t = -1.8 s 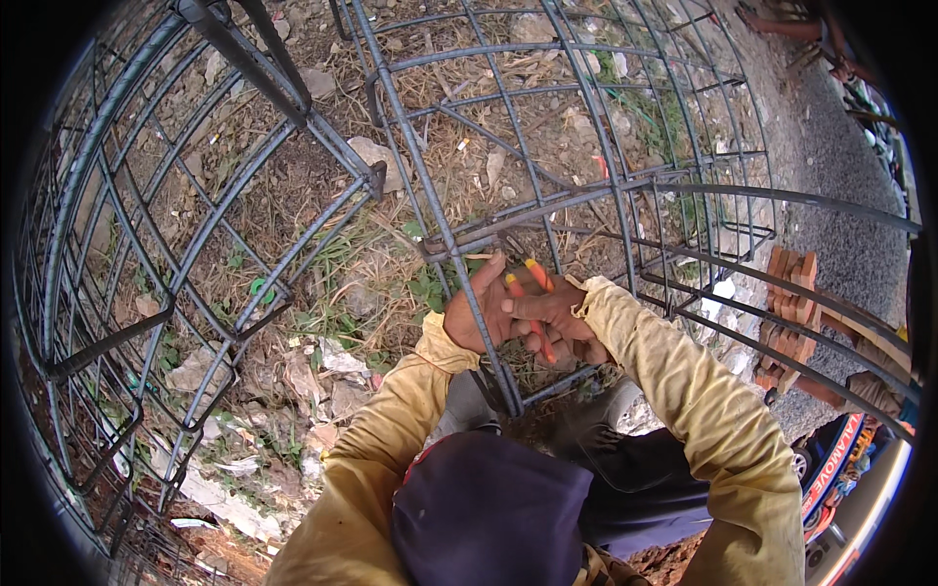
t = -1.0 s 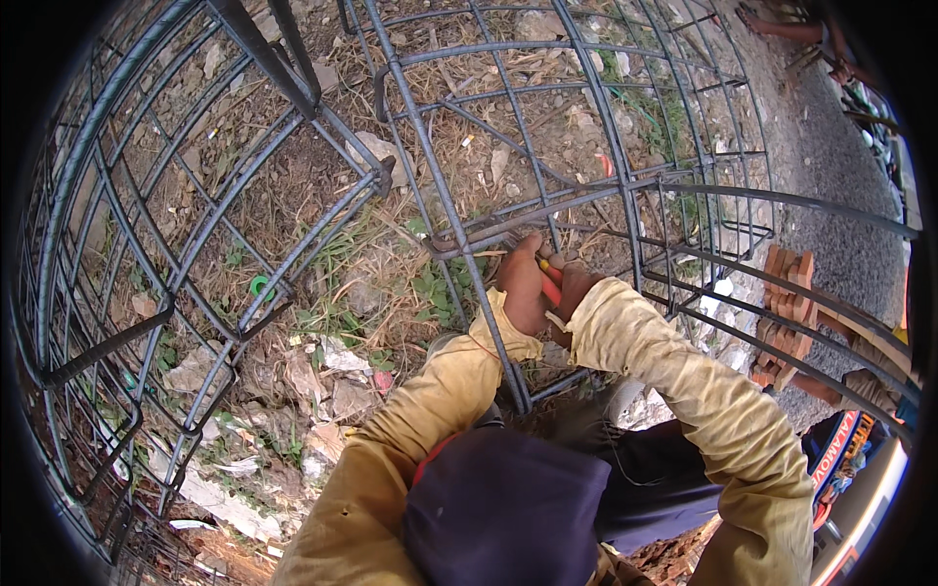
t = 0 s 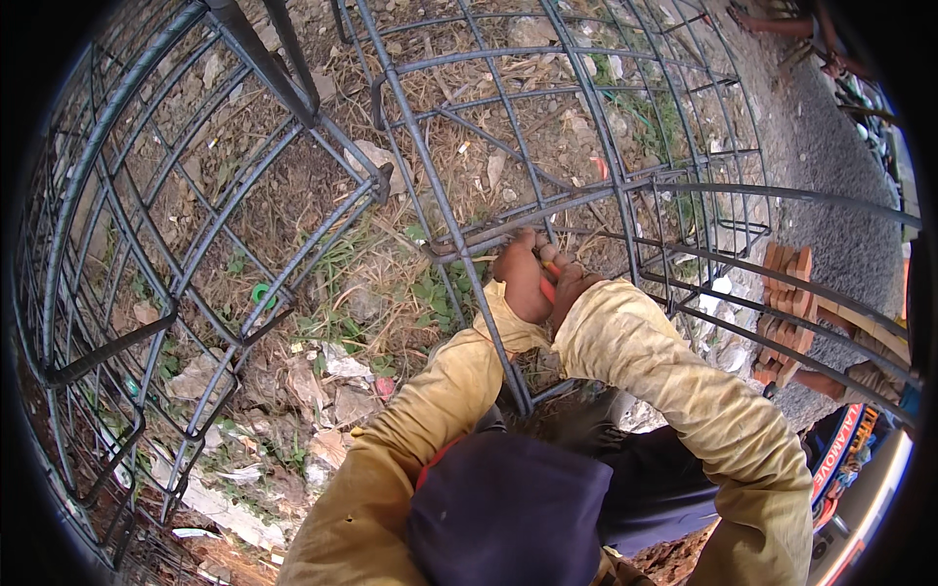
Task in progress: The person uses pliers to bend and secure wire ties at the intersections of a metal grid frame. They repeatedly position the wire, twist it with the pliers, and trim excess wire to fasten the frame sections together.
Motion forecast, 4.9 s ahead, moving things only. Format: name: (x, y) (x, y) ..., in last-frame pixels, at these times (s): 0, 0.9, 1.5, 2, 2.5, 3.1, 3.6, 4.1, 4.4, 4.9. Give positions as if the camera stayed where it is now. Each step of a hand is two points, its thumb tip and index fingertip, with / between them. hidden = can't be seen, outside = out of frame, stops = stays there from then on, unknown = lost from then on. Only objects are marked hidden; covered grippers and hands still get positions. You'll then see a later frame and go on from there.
pliers with orange-red handles: (545, 272) (528, 274) (532, 296) (519, 293) (647, 379) (773, 353) (714, 293) (690, 256) stops
short piece of thin tie wire: hidden hidden hidden hidden (497, 268) (531, 274) (551, 277) (603, 304) (560, 281) (544, 276)
left hand: (529, 227)/(541, 242) (532, 241)/(551, 269) (530, 260)/(520, 279) (475, 261)/(474, 273) (489, 266)/(502, 266) (507, 290)/(523, 281) (534, 280)/(549, 275) (564, 288)/(582, 285) (555, 279)/(565, 276) (513, 246)/(527, 255)
right hand: (546, 329)/(564, 295) (545, 284)/(539, 290) (539, 288)/(539, 291) (555, 323)/(566, 313) (688, 426)/(713, 409) (798, 380)/(794, 353) (738, 309)/(744, 291) (624, 359)/(635, 316) (549, 331)/(556, 302) (565, 337)/(568, 324)

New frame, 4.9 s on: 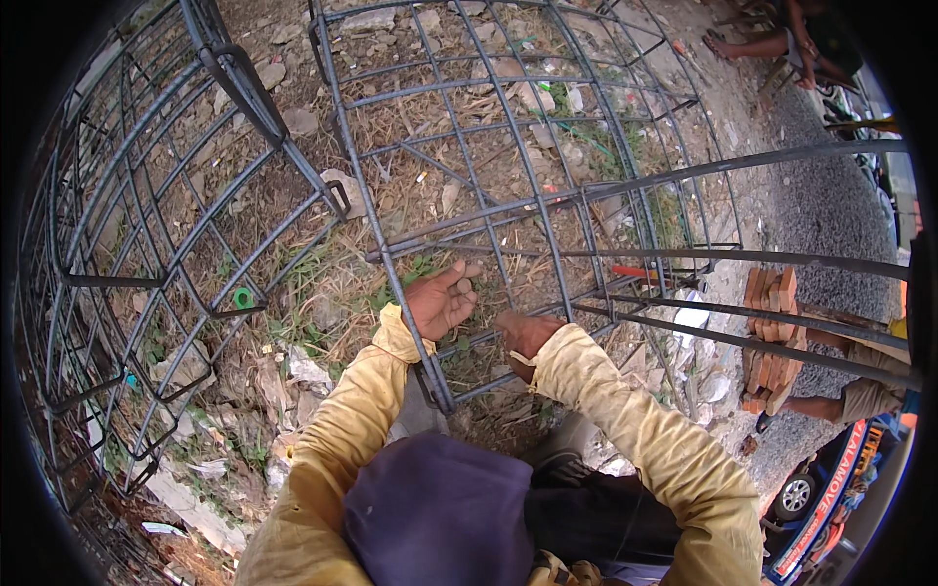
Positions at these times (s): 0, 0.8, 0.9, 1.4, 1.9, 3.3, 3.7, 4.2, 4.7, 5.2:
short piece of thin tie wire: (488, 293) (488, 290) (487, 290) (486, 289) (512, 285) (507, 276) (506, 270) (499, 260) (507, 257) (508, 253)
left hand: (457, 264)/(473, 273) (472, 257)/(481, 257) (461, 254)/(477, 255) (462, 250)/(474, 258) (512, 266)/(514, 274) (492, 247)/(498, 251) (492, 235)/(501, 248) (496, 252)/(495, 230) (494, 245)/(492, 241) (504, 226)/(504, 218)
right hand: (511, 353)/(515, 340) (504, 351)/(502, 339) (503, 346)/(499, 336) (509, 347)/(503, 340) (509, 351)/(511, 338) (496, 305)/(511, 296) (502, 304)/(519, 297) (495, 298)/(518, 295) (504, 303)/(522, 298) (496, 294)/(514, 289)

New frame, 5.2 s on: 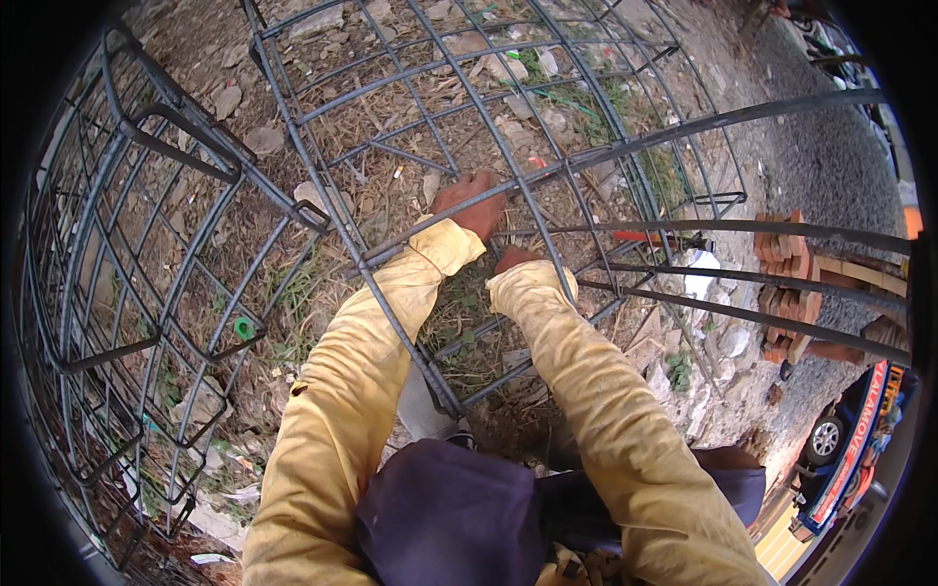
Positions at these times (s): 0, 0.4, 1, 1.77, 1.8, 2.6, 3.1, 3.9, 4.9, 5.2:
short piece of thin tie wire: (501, 234) (495, 225) (492, 222) (475, 236) (475, 236) (480, 259) (476, 253) (474, 246) stops
left hand: (492, 207)/(491, 199) (488, 209)/(484, 195) (487, 207)/(479, 185) (456, 271)/(458, 246) (454, 271)/(457, 247) (470, 279)/(475, 275) (465, 262)/(468, 254) (473, 247)/(481, 237) stops
right hand: (495, 278)/(514, 270) (499, 252)/(511, 241) (495, 267)/(513, 244) (486, 237)/(487, 220) (486, 240)/(484, 222) (477, 260)/(478, 237) (488, 253)/(488, 242) (480, 253)/(481, 240) (488, 261)/(472, 213) (483, 252)/(478, 215)

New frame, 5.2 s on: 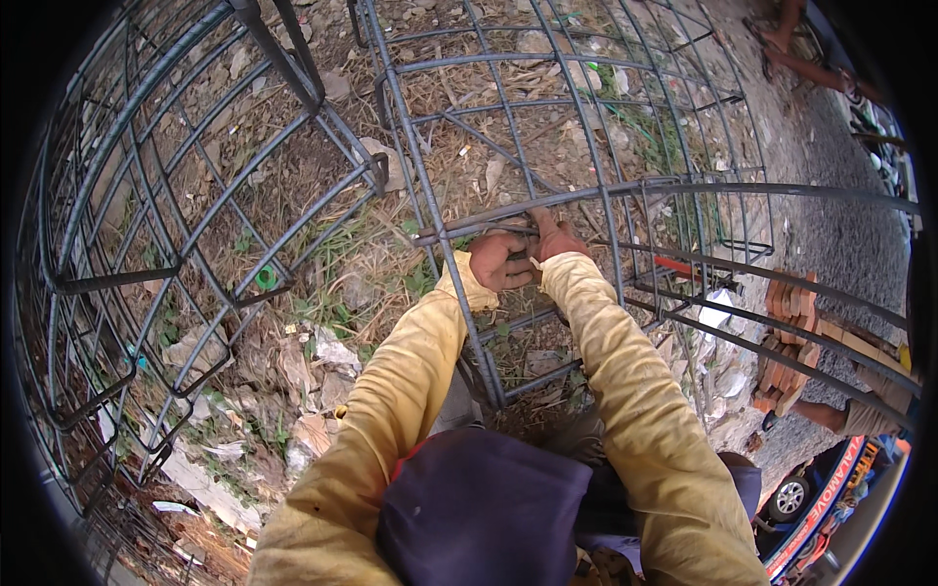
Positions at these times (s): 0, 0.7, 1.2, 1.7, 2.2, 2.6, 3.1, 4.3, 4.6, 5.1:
short piece of thin tie wire: (531, 239) (538, 245) (548, 243) (545, 238) (562, 244) (551, 237) (552, 231) hidden hidden hidden
left hand: (525, 243)/(530, 237) (532, 254)/(536, 247) (540, 242)/(544, 241) (544, 246)/(550, 239) (559, 251)/(566, 256) (536, 237)/(549, 242) (544, 218)/(548, 215) (481, 269)/(490, 263) (517, 230)/(525, 232) (395, 301)/(396, 283)
right hand: (532, 249)/(535, 212) (538, 223)/(552, 217) (548, 254)/(557, 241) (548, 234)/(559, 231) (563, 235)/(578, 238) (560, 224)/(573, 233) (555, 243)/(564, 248) (642, 436)/(639, 439) (697, 347)/(702, 336) (708, 281)/(720, 279)

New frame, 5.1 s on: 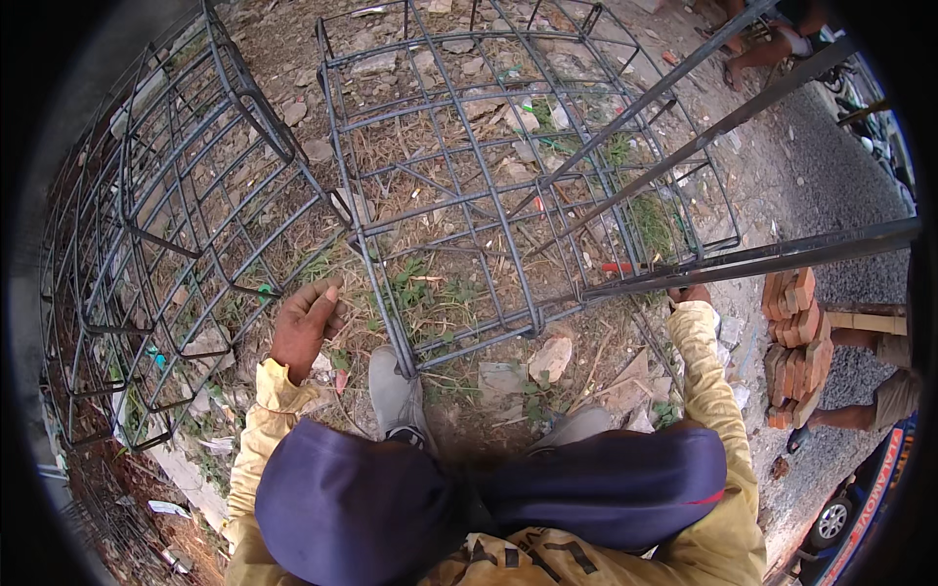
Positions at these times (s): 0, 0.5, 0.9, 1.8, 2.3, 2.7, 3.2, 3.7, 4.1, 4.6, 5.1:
pliers with orange-red handles: (636, 268) (649, 264) (838, 370) (491, 315) (472, 280) (474, 271) (478, 282) (471, 297) (466, 308) (466, 296) (460, 306)
left hand: (337, 286)/(345, 280) (434, 216)/(424, 196) (434, 233)/(421, 232) (437, 224)/(424, 234) (438, 226)/(425, 232) (439, 226)/(425, 233) (440, 229)/(425, 236) stops
right hand: (664, 281)/(681, 279) (710, 282)/(715, 279) (858, 385)/(849, 349) (484, 328)/(486, 333) (471, 258)/(478, 278) (476, 248)/(485, 273) (459, 287)/(470, 294) (447, 292)/(454, 305) (428, 298)/(441, 307) (473, 262)/(454, 270) (435, 299)/(447, 311)

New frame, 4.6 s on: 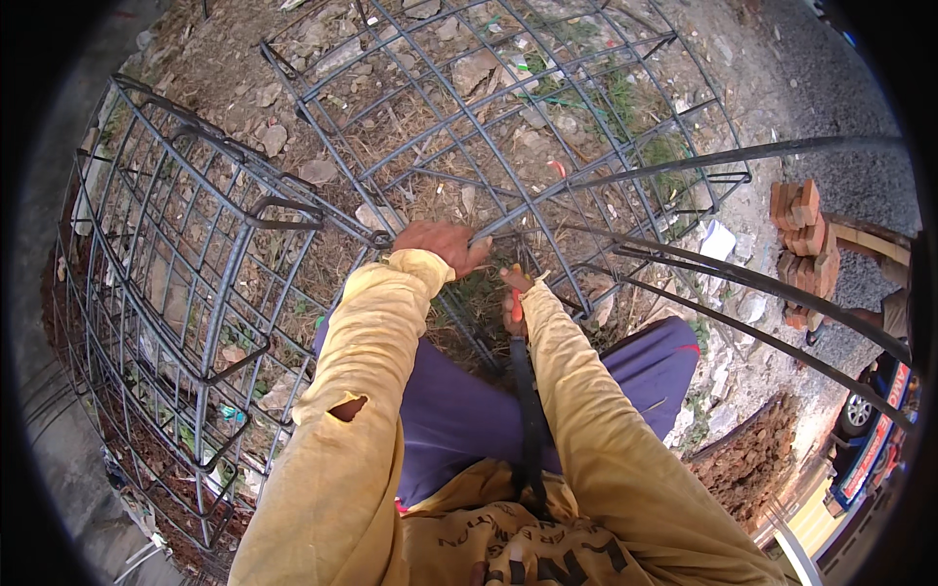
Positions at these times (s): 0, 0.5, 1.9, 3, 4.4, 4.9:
pliers with orange-red handles: (517, 287) (507, 286) (526, 275) (532, 273) (515, 281) (521, 275)
right hand: (515, 253)/(496, 260) (483, 285)/(494, 290) (524, 265)/(511, 277) (520, 277)/(537, 294) (503, 278)/(507, 287) (522, 267)/(503, 280)

